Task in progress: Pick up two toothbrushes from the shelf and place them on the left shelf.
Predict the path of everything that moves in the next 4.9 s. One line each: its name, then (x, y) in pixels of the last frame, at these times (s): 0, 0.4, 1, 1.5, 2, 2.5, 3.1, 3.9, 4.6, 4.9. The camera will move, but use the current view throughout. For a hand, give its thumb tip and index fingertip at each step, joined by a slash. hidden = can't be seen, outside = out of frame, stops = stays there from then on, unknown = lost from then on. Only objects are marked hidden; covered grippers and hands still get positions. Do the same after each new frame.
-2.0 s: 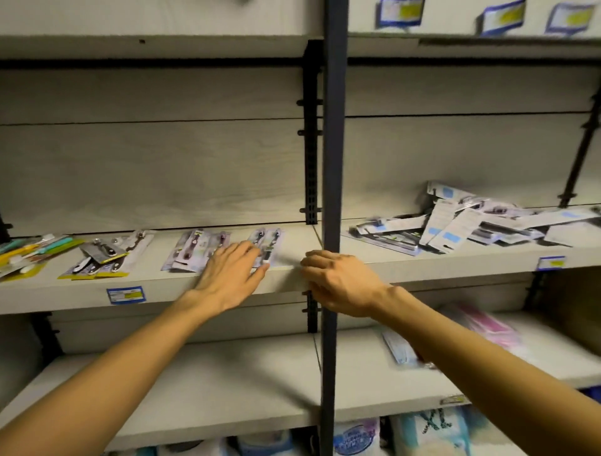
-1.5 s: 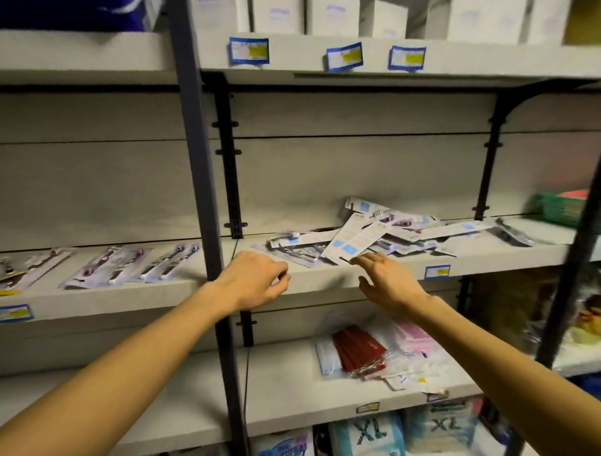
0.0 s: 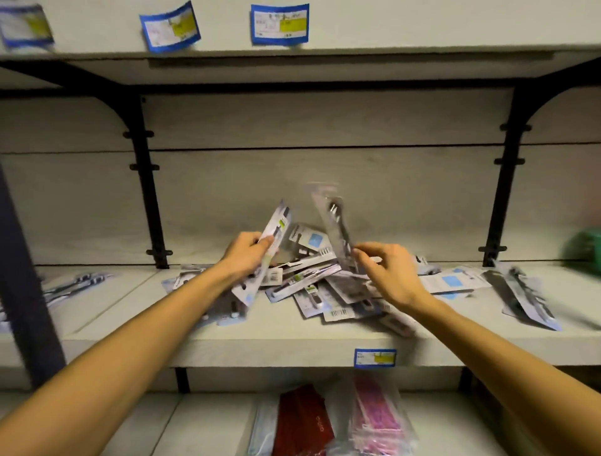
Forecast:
blue toothbrush in lilac pack: (262, 254) (276, 263) (210, 290) outside outside (21, 314) (40, 301) (40, 301) hidden hidden
green toothbrush in lilac pack: (334, 228) (406, 237) (155, 306) outside outside outside outside hidden (474, 368) (532, 293)
left hand: (271, 238)/(278, 251) (279, 248)/(291, 254) (205, 304)/(217, 284) outside outside (32, 287)/(45, 278) outside (122, 357)/(137, 307) (385, 335)/(395, 296) (432, 303)/(422, 274)
right hand: (357, 250)/(347, 249) (358, 253)/(347, 259) (284, 274)/(273, 286) outside outside (47, 270)/(41, 277) (16, 276)/(0, 278) (208, 346)/(197, 347) (506, 312)/(493, 311) (530, 284)/(526, 296)

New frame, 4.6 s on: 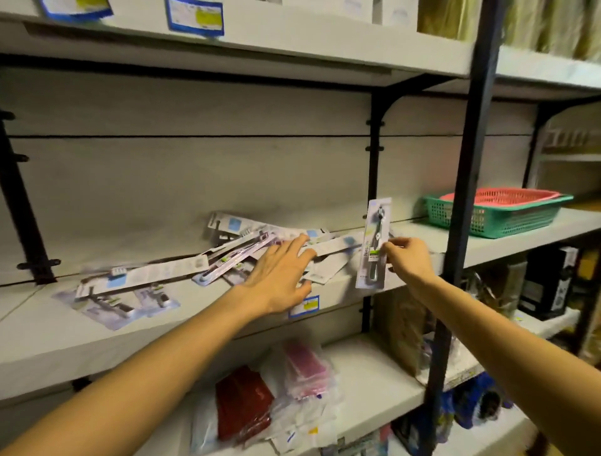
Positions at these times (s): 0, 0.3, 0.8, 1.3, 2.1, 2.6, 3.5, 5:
green toothbrush in lilac pack: (375, 243) (392, 218) (410, 224) (406, 223) (401, 222) (392, 226) stops
pink toothbrush in lilac pack: (333, 245) (333, 245) (346, 239) (317, 248) (321, 232) (301, 233) (281, 212) (290, 240)
gray toothbrush in lilac pack: hidden hidden hidden hidden (345, 240) (338, 242) (343, 204) (385, 241)
left hand: (310, 281)/(313, 251) (338, 255)/(328, 235) (343, 249)/(329, 248) (316, 238)/(314, 237) (313, 232)/(314, 225) (297, 234)/(293, 222) (277, 219)/(274, 213) (284, 238)/(285, 236)
right hand: (384, 248)/(377, 249) (395, 230)/(393, 237) (388, 223)/(388, 224) (342, 234)/(356, 249) (374, 228)/(376, 224) (348, 245)/(338, 242) (348, 187)/(345, 183) (307, 236)/(319, 248)

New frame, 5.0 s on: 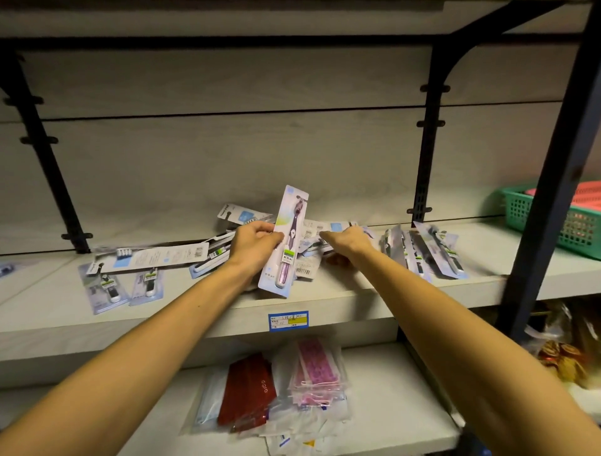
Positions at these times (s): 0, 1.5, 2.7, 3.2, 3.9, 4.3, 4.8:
pink toothbrush in lilac pack: (285, 241) (179, 255) outside outside outside stops
left hand: (280, 236)/(281, 234) (170, 267)/(169, 263) outside outside outside outside (82, 291)/(78, 256)
right hand: (319, 233)/(332, 249) (245, 260)/(244, 260) outside outside outside (41, 316)/(99, 276) (146, 271)/(163, 249)

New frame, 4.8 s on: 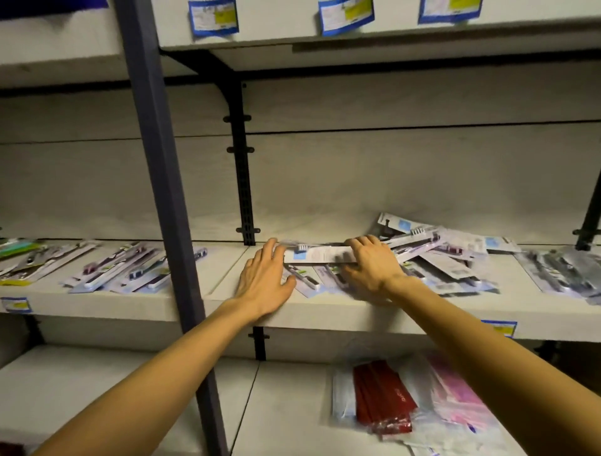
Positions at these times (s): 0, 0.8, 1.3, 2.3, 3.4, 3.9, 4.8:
Jing Pai toothbrush in white and yellow pack: hidden (300, 216) (313, 223) (66, 381) (82, 280) (16, 264) (58, 261)
teal toothbrush in lilac pack: (324, 254) (331, 246) (348, 219) (144, 285) (171, 263) stops
left hand: (294, 275)/(286, 246) (265, 232)/(266, 232) (276, 251)/(277, 245) (20, 300)/(26, 307) (66, 232)/(71, 232) (6, 225)/(2, 226) (59, 242)/(68, 235)
right hand: (341, 265)/(347, 247) (352, 250)/(345, 242) (361, 232)/(354, 233) (159, 311)/(159, 305) (100, 250)/(114, 244) (37, 247)/(54, 245) (49, 250)/(67, 253)

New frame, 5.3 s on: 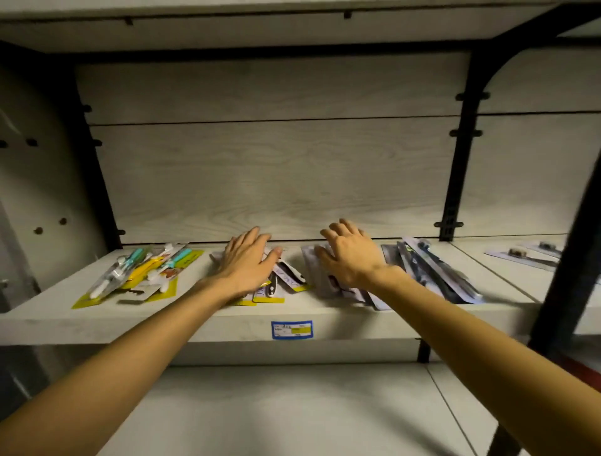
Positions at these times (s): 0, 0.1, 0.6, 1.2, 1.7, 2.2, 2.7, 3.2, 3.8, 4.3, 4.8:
brown toothbrush in lilac pack: (540, 268) (540, 268) (540, 268) (540, 268) (530, 259) (514, 261) (582, 223) outside outside (600, 219) (592, 219)
black toothbrush in lilac pack: (587, 262) (587, 262) (587, 262) (587, 262) (589, 260) (600, 258) outside outside outside stops
left hand: (279, 246)/(269, 231) (301, 251)/(289, 233) outside/(597, 317) outside outside (597, 275)/(563, 265) outside outside outside outside outside
right hand: (316, 246)/(323, 232) (346, 247)/(351, 227) outside outside outside outside outside outside outside outside outside

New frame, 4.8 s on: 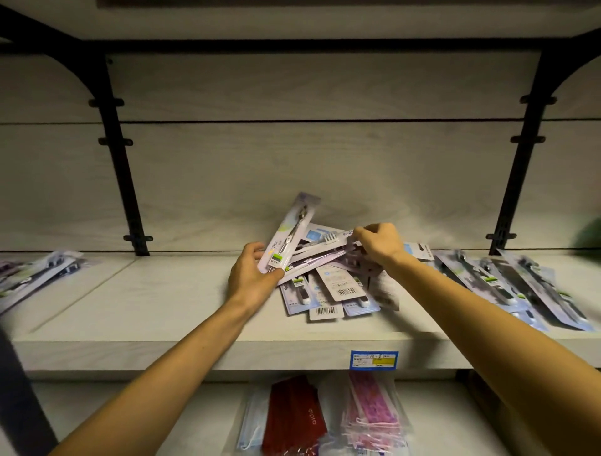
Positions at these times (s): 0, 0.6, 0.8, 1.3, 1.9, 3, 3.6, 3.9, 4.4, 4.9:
brown toothbrush in lilac pack: (288, 235) (247, 216) (220, 234) (98, 295) outside outside outside outside outside outside
Jing Pai toothbrush in white and yellow pack: (317, 247) (341, 227) (319, 253) (228, 384) outside outside outside outside stops
left hand: (280, 273)/(264, 246) (262, 265)/(242, 244) (238, 272)/(219, 254) (103, 372)/(101, 323) outside outside outside outside outside outside
right hand: (356, 234)/(351, 246) (409, 205)/(401, 204) (398, 220)/(389, 217) (238, 251)/(235, 254) outside outside outside outside outside outside

